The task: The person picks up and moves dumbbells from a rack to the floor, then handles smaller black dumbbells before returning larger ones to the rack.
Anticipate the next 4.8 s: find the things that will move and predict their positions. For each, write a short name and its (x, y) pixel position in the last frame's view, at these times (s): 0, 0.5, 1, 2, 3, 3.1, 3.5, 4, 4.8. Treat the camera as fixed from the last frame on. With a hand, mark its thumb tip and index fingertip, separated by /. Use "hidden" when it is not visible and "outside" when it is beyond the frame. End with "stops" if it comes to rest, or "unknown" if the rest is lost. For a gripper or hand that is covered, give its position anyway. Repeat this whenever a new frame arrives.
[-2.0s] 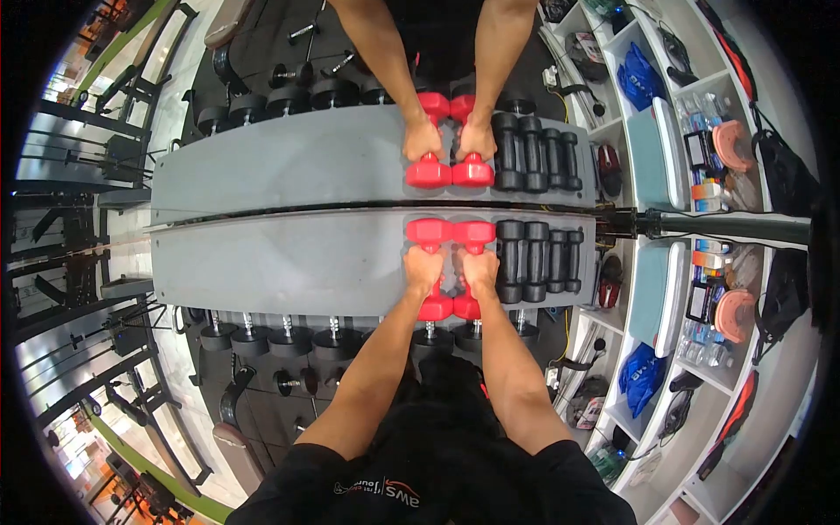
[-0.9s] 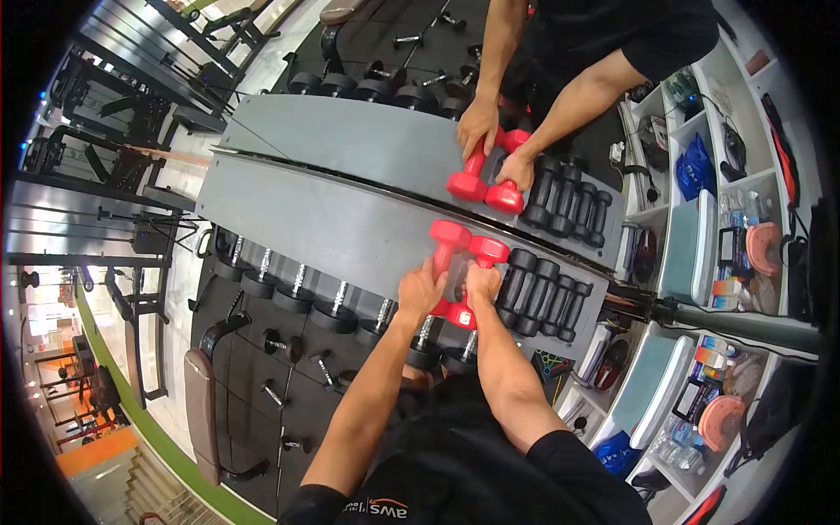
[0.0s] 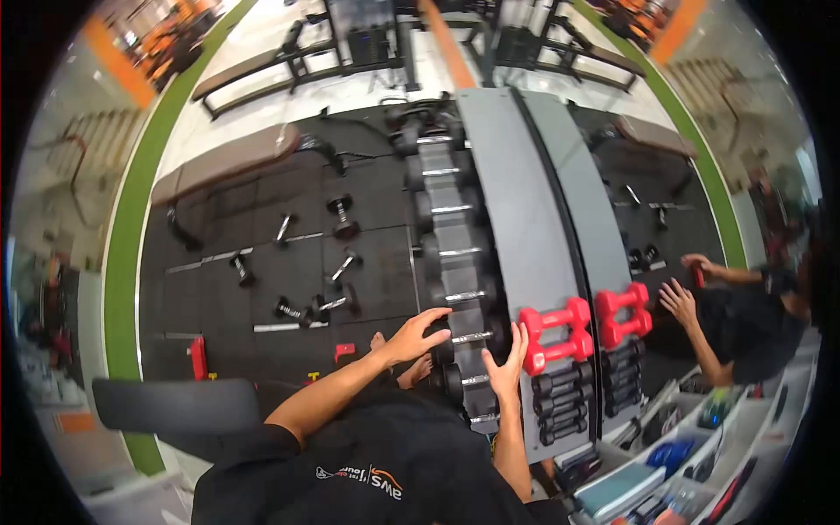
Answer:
left hand: (447, 334)/(449, 309) (340, 326)/(334, 301) (308, 308)/(303, 280) (235, 270)/(233, 261) (188, 258)/(192, 252) (173, 264)/(178, 257) (149, 291)/(156, 284) (149, 254)/(157, 246) (182, 163)/(192, 161)
right hand: (485, 352)/(516, 323) (397, 343)/(411, 299) (341, 324)/(349, 276) (278, 249)/(275, 208) (205, 238)/(206, 213) (194, 241)/(194, 213) (167, 235)/(170, 208) (181, 218)/(190, 191) (230, 160)/(245, 146)

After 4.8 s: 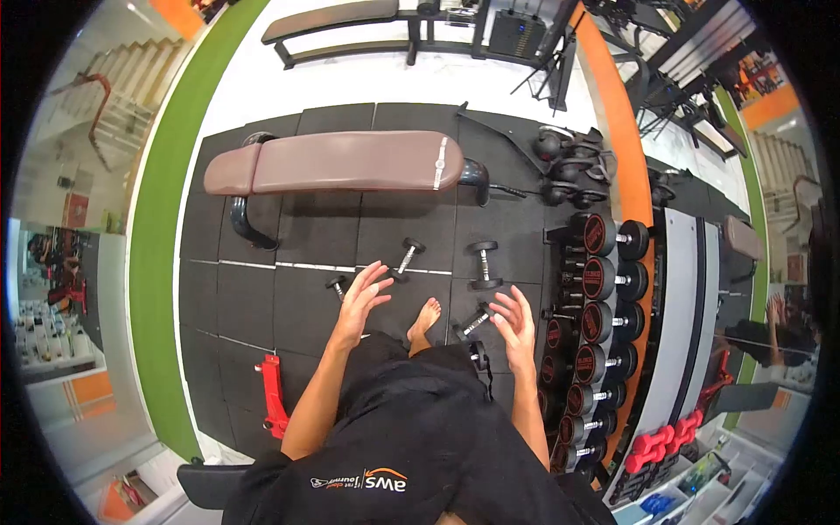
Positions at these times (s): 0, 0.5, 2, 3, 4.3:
small black dumbbell with chrome handle: (407, 259) (407, 259) (407, 259) (413, 264) (449, 281)
left hand: (375, 286)/(379, 264) (420, 270)/(430, 256) (426, 256)/(425, 257) (425, 259)/(421, 263) (458, 282)/(453, 282)
right hand: (496, 318)/(513, 288) (521, 338)/(542, 322) (479, 310)/(481, 310) (477, 316)/(476, 319) (479, 312)/(478, 319)

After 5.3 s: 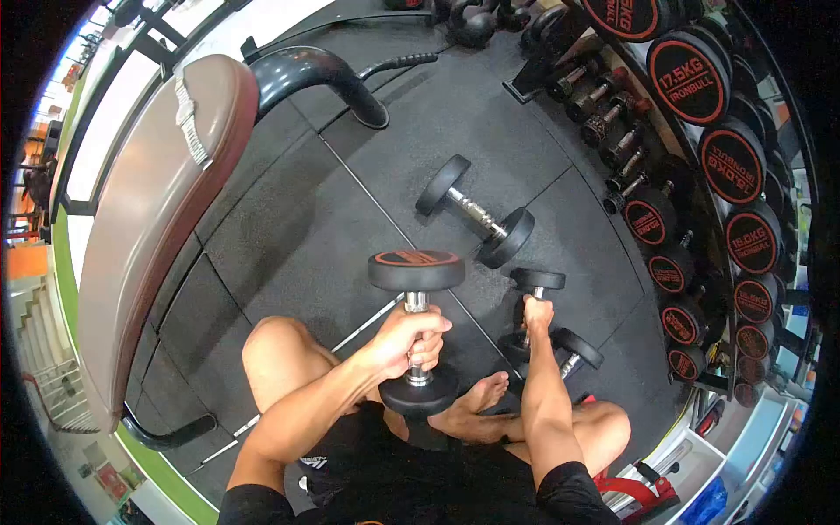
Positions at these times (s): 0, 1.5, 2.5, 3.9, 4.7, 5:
small black dumbbell with chrome handle: (417, 335) (422, 352) (448, 356) (499, 376) (552, 422) (553, 422)
small black dumbbell with chrome handle: (532, 314) (512, 324) (527, 337) stops
small black dumbbell with chrome handle: hidden hidden (509, 443) (478, 451) stops
left hand: (448, 322)/(421, 334) (447, 343)/(426, 349) (467, 355)/(454, 354) (511, 378)/(506, 379) (556, 430)/(556, 429) (556, 430)/(557, 428)
right hand: (527, 297)/(528, 308) (504, 308)/(507, 315) (515, 415)/(509, 418) (482, 439)/(476, 442) stops

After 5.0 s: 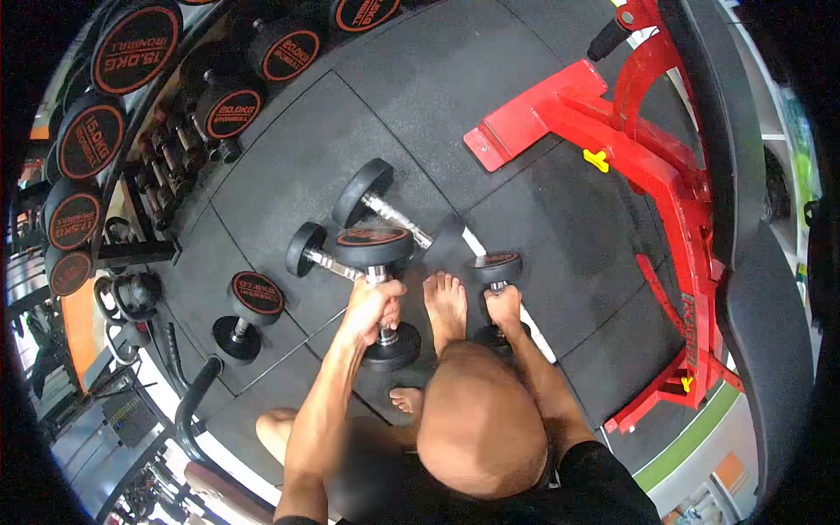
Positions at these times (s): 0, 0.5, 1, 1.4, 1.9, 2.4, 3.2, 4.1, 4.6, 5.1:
small black dumbbell with chrome handle: (382, 299) (314, 418) outside hidden hidden hidden outside outside outside outside
small black dumbbell with chrome handle: (499, 302) (522, 341) (642, 523) hidden hidden hidden (448, 424) (430, 437) stops
left hand: (404, 287)/(390, 295) (340, 403)/(326, 412) outside unknown
right hand: (489, 289)/(494, 298) (500, 330)/(506, 339) (604, 494)/(630, 507) unknown

